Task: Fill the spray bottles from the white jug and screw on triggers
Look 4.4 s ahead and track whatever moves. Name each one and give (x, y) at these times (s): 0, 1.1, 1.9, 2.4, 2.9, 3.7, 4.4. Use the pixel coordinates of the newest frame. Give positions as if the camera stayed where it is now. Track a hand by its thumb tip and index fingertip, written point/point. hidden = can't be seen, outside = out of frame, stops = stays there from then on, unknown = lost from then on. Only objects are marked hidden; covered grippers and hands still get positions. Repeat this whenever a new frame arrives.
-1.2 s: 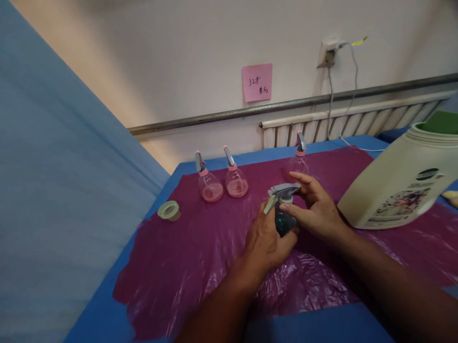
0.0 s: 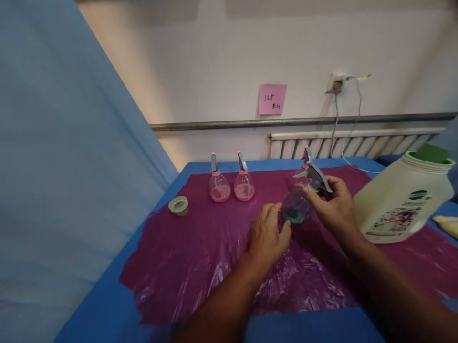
teal spray bottle: (298, 205) (276, 184) (278, 177) stops
pink spray bottle: (244, 186) (244, 186) (281, 216) (289, 223) (286, 224) (289, 223) (291, 222)
grey and pink spray trigger: (242, 162) (242, 162) (281, 175) (300, 193) (296, 195) (296, 197) (303, 191)
left hand: (286, 224)/(284, 206) (291, 229)/(292, 231) (288, 217)/(286, 211) (301, 229)/(291, 207) (297, 228)/(292, 209) (302, 228)/(299, 205) (300, 230)/(294, 207)
right hand: (304, 189)/(314, 182) (263, 169)/(267, 154) (274, 188)/(277, 182) (291, 208)/(296, 203) (295, 212)/(299, 182) (296, 211)/(301, 181) (297, 207)/(306, 180)

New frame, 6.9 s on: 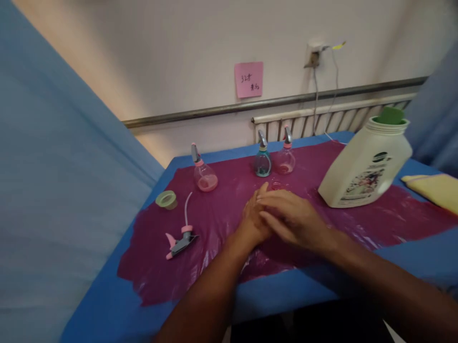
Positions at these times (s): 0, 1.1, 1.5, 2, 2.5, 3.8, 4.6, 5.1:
pink spray bottle: (266, 202) (273, 200) (273, 200) (273, 200) (273, 199) (247, 194) (241, 181) (242, 180)
white jug with green spout: (367, 165) (358, 162) (343, 163) (334, 168) (322, 171) (324, 171) (316, 175) (315, 175)
left hand: (285, 210)/(272, 188) (279, 209)/(264, 181) (280, 210)/(263, 181) (280, 211)/(263, 181) (280, 210)/(265, 185) (254, 201)/(239, 177) (244, 195)/(240, 166) (241, 193)/(243, 164)
right hand: (264, 216)/(253, 209) (380, 149)/(376, 150) (364, 149)/(354, 149) (353, 146)/(347, 143) (337, 148)/(337, 146) (339, 149)/(338, 147) (329, 153)/(326, 151) (327, 152)/(324, 151)

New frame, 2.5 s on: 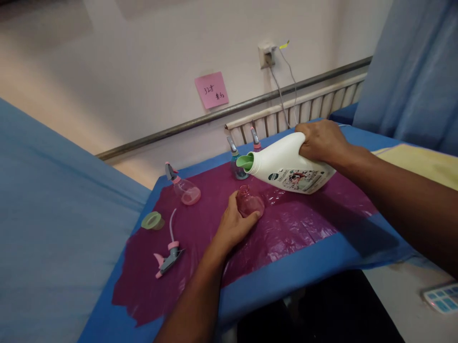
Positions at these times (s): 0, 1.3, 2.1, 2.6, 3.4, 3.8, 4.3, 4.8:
pink spray bottle: (250, 203) (222, 204) (211, 195) (211, 193) (210, 191) stops
white jug with green spout: (292, 166) (294, 166) (286, 172) (286, 171) (284, 171) stops
left hand: (257, 212)/(241, 191) (229, 209)/(213, 189) (216, 207)/(208, 180) (213, 205)/(210, 179) (207, 204)/(209, 176) (204, 203)/(208, 176) stops
right hand: (296, 144)/(298, 141) (299, 144)/(299, 142) (290, 150)/(289, 147) (288, 149)/(288, 148) (285, 151)/(284, 147) (281, 151)/(282, 149) (276, 154)/(276, 152) (275, 154)/(276, 152)

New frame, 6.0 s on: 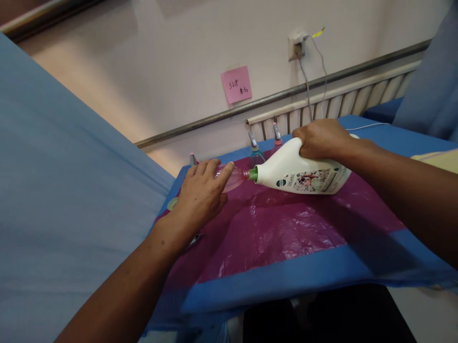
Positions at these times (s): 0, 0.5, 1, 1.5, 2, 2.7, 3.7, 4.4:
pink spray bottle: (233, 178) (234, 177) (235, 177) (236, 177) (237, 174) (237, 175) (240, 168) (245, 162)
white jug with green spout: (303, 168) (303, 168) (303, 168) (304, 167) (305, 167) (306, 168) (310, 165) (317, 163)
left hand: (219, 191)/(232, 167) (218, 190)/(231, 166) (218, 189)/(232, 166) (218, 188)/(232, 165) (219, 184)/(233, 164) (219, 182)/(236, 164) (223, 174)/(243, 158) (229, 170)/(251, 153)

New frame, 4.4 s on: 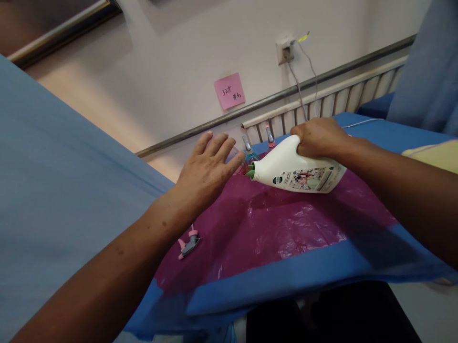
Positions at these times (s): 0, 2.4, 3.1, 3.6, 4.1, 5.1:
pink spray bottle: (237, 167) (262, 199) (260, 197) (258, 198) (260, 200) (262, 203)
grey and pink spray trigger: (190, 246) (190, 246) (171, 249) (233, 120) (245, 166) (256, 175)
white jug with green spout: (298, 167) (336, 150) stops
left hand: (223, 175)/(242, 158) (269, 208)/(253, 188) (267, 208)/(252, 187) (265, 205)/(250, 187) (268, 206)/(253, 187) (267, 211)/(256, 183)
right hand: (297, 147)/(295, 143) (182, 238)/(177, 240) (177, 246)/(182, 246) (230, 153)/(226, 142) (247, 182)/(242, 172) (258, 187)/(251, 179)

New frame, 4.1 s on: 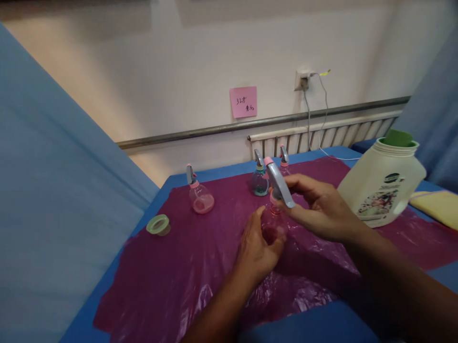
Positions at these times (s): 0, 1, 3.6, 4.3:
grey and pink spray trigger: (278, 184) (279, 195) (276, 201) (275, 201)
right hand: (279, 204)/(273, 191) (282, 211)/(272, 199) (274, 216)/(278, 185) (276, 216)/(276, 185)

